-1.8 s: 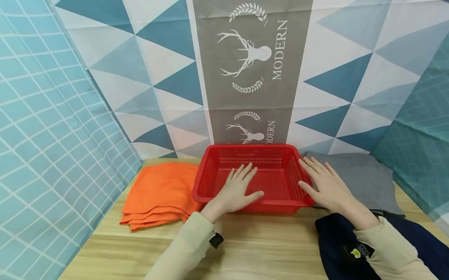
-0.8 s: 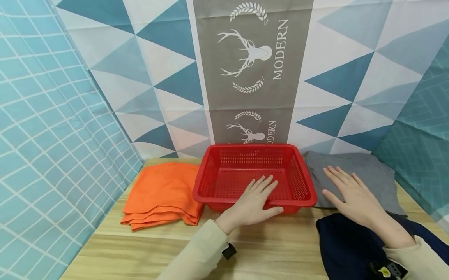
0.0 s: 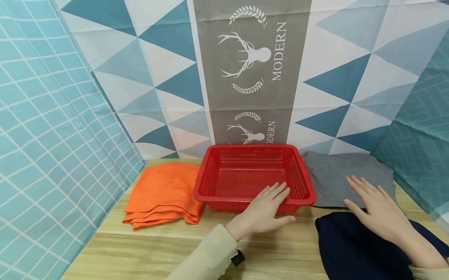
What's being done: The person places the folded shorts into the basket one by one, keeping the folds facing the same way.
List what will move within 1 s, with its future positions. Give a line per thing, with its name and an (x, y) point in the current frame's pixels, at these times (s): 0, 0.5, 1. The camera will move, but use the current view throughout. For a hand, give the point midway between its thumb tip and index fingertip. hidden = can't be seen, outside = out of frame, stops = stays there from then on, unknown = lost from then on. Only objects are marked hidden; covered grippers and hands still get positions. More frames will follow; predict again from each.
left hand: (291, 205) (302, 212) (313, 219)
right hand: (345, 191) (360, 198) (373, 207)

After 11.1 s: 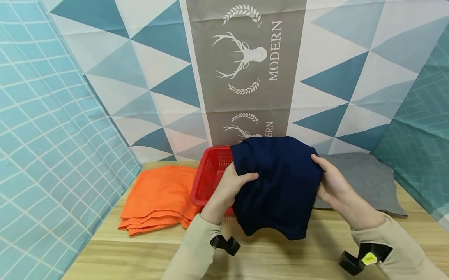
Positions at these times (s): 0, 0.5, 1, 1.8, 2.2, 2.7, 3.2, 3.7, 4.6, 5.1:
folded navy shorts: (276, 183) (267, 177) (262, 169) (258, 166) (258, 170) (256, 173) (255, 175) (253, 178) stops
left hand: (250, 165) (245, 155) (238, 146) (235, 154) (235, 162) (233, 166) (228, 167) (223, 169) (218, 165) (235, 168)
right hand: (306, 156) (299, 150) (289, 141) (279, 147) (276, 157) (277, 163) (278, 168) (280, 169) (279, 166) (273, 176)

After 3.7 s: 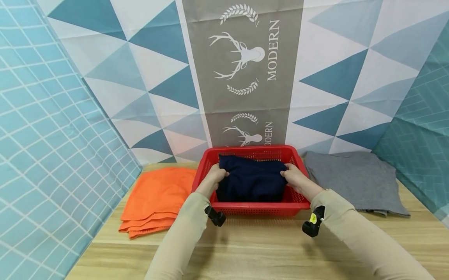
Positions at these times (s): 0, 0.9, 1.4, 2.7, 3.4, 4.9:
left hand: (222, 170) (218, 166) (234, 169) (259, 176) (279, 178) (341, 201)
right hand: (280, 169) (279, 167) (273, 176) (279, 171) (301, 168) (341, 177)

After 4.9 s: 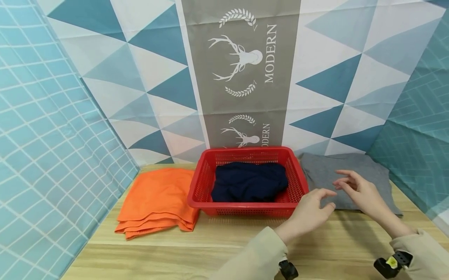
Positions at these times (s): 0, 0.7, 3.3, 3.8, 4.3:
folded grey shorts: (347, 182) (347, 182) hidden (348, 192) (351, 196)
left hand: (336, 201) (341, 218) unknown
right hand: (337, 178) (351, 184) unknown

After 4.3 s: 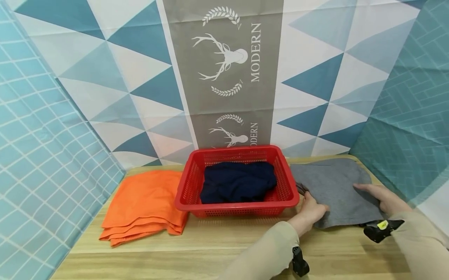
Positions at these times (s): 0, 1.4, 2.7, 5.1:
folded grey shorts: (337, 192) (345, 196) (348, 187) (308, 171)
right hand: (365, 189) (373, 196) (376, 181) unknown

